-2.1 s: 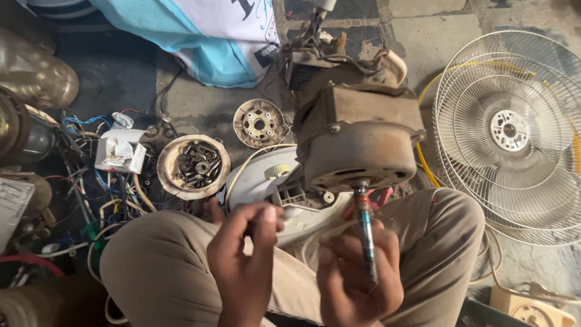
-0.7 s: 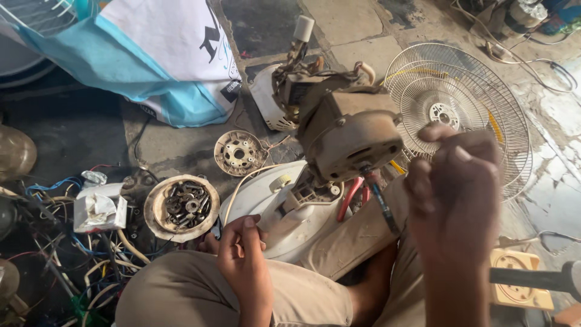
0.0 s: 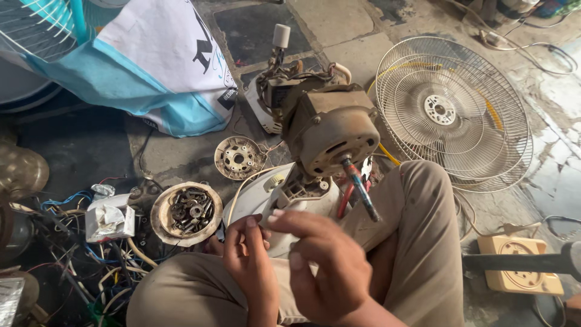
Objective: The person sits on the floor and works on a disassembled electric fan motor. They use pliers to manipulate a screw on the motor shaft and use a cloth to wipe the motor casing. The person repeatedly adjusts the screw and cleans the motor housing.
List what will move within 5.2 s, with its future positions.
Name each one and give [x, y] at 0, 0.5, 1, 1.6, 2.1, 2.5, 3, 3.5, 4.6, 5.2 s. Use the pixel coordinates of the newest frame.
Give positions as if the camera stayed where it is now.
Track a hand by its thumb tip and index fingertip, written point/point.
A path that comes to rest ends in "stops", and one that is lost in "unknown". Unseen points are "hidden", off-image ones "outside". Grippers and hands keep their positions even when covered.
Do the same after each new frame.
left hand: [252, 224]/[259, 220] [248, 223]/[256, 220] [248, 223]/[256, 219] [249, 221]/[256, 218] [249, 219]/[257, 218] [249, 219]/[256, 216] [247, 221]/[255, 219] [249, 220]/[256, 219] [247, 220]/[254, 220] [322, 211]/[308, 193]
right hand: [301, 246]/[306, 247] [403, 174]/[398, 174] [310, 228]/[308, 226] [344, 233]/[335, 211] [493, 164]/[453, 179] [359, 209]/[353, 202] [381, 208]/[360, 198] [322, 224]/[312, 223] [254, 286]/[243, 284] [392, 214]/[389, 184]

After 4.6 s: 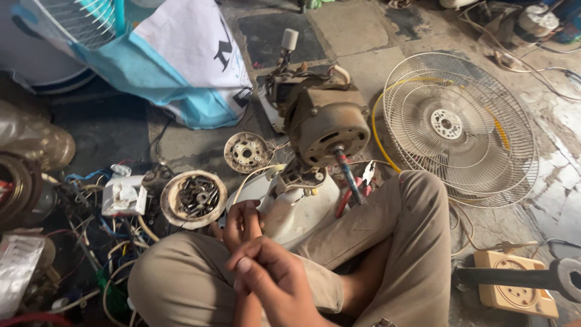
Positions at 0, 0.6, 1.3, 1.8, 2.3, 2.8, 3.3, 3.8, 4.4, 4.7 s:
table fan with exposed motor and shaft: [327, 124] [327, 124] [327, 124] [327, 124] [327, 124] [327, 124] [327, 124] [319, 126] [313, 125] [329, 116]
left hand: [250, 206]/[256, 207] [318, 192]/[307, 174] [312, 166]/[310, 163] [328, 182]/[325, 180] [323, 195]/[323, 191] [342, 178]/[338, 168] [312, 158]/[325, 173] [331, 152]/[353, 178] [330, 218]/[348, 235] [319, 182]/[347, 185]
right hand: [251, 256]/[242, 254] [386, 212]/[385, 183] [366, 202]/[366, 177] [336, 186]/[327, 177] [375, 163]/[367, 170] [412, 164]/[403, 173] [360, 171]/[345, 178] [349, 122]/[321, 110] [347, 118]/[317, 104] [390, 89]/[342, 101]

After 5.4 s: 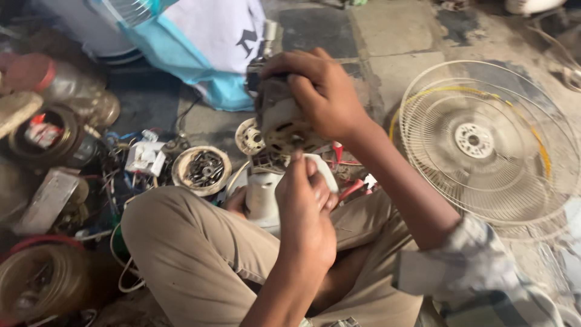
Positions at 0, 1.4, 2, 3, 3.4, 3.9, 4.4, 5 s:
left hand: [296, 153]/[310, 174] [296, 145]/[303, 160] [292, 232]/[292, 240] [282, 164]/[297, 166] [282, 171]/[286, 179] [294, 191]/[286, 182] [305, 209]/[302, 191] [278, 157]/[270, 151]
right hand: [294, 78]/[267, 67] [305, 91]/[275, 73] [308, 84]/[281, 65] [312, 230]/[308, 216] [311, 226]/[306, 224] [323, 202]/[315, 197] [309, 186]/[304, 190] [409, 151]/[410, 149]

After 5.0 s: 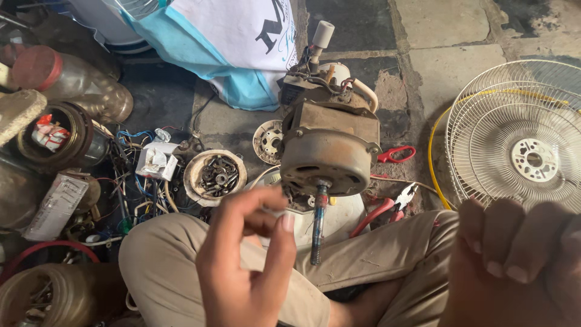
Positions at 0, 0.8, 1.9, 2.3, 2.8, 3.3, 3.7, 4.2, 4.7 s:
left hand: [289, 221]/[279, 212] [284, 221]/[286, 209] [300, 228]/[298, 243] [253, 243]/[244, 262] [244, 229]/[247, 254] [271, 232]/[280, 236] [304, 213]/[308, 206] [299, 207]/[292, 228] [297, 205]/[303, 205]
right hand: [479, 232]/[481, 229] [328, 221]/[332, 217] outside/[364, 324] [364, 279]/[369, 263] [348, 233]/[310, 213] [345, 216]/[342, 210] [329, 217]/[312, 221] [339, 240]/[325, 236] [315, 249]/[310, 266]

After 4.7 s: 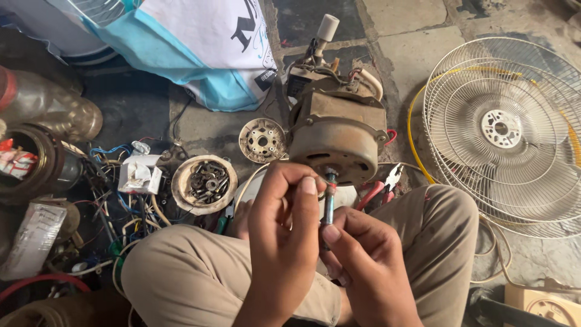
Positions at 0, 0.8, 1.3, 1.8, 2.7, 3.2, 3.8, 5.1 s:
left hand: [313, 186]/[318, 186] [305, 178]/[305, 176] [321, 186]/[324, 169] [341, 187]/[337, 177] [325, 185]/[321, 178] [281, 193]/[279, 193] [330, 185]/[327, 179] [275, 172]/[284, 169]
right hand: [330, 229]/[327, 246] [331, 185]/[334, 170] [356, 182]/[357, 176] [482, 192]/[457, 198] [357, 187]/[360, 175] [380, 208]/[372, 209] [471, 167]/[455, 177] [325, 198]/[323, 203]

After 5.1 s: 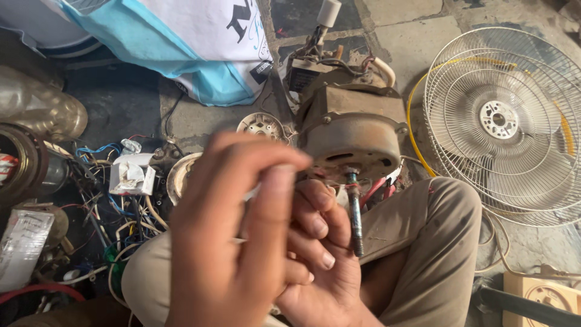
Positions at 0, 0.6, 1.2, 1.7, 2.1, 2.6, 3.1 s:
table fan with exposed motor and shaft: [349, 130] [349, 130] [349, 130] [350, 123] [347, 122] [341, 118] [343, 123]
left hand: [285, 178]/[293, 173] [233, 238]/[245, 238] [372, 253]/[359, 218] [363, 218]/[349, 220] [352, 210]/[340, 229] [344, 194]/[346, 226] [357, 220]/[341, 235]
right hand: [333, 200]/[332, 206] [349, 157]/[349, 165] [437, 199]/[434, 222] [441, 182]/[439, 205] [472, 171]/[467, 190] [498, 168]/[491, 191] [515, 156]/[505, 184]

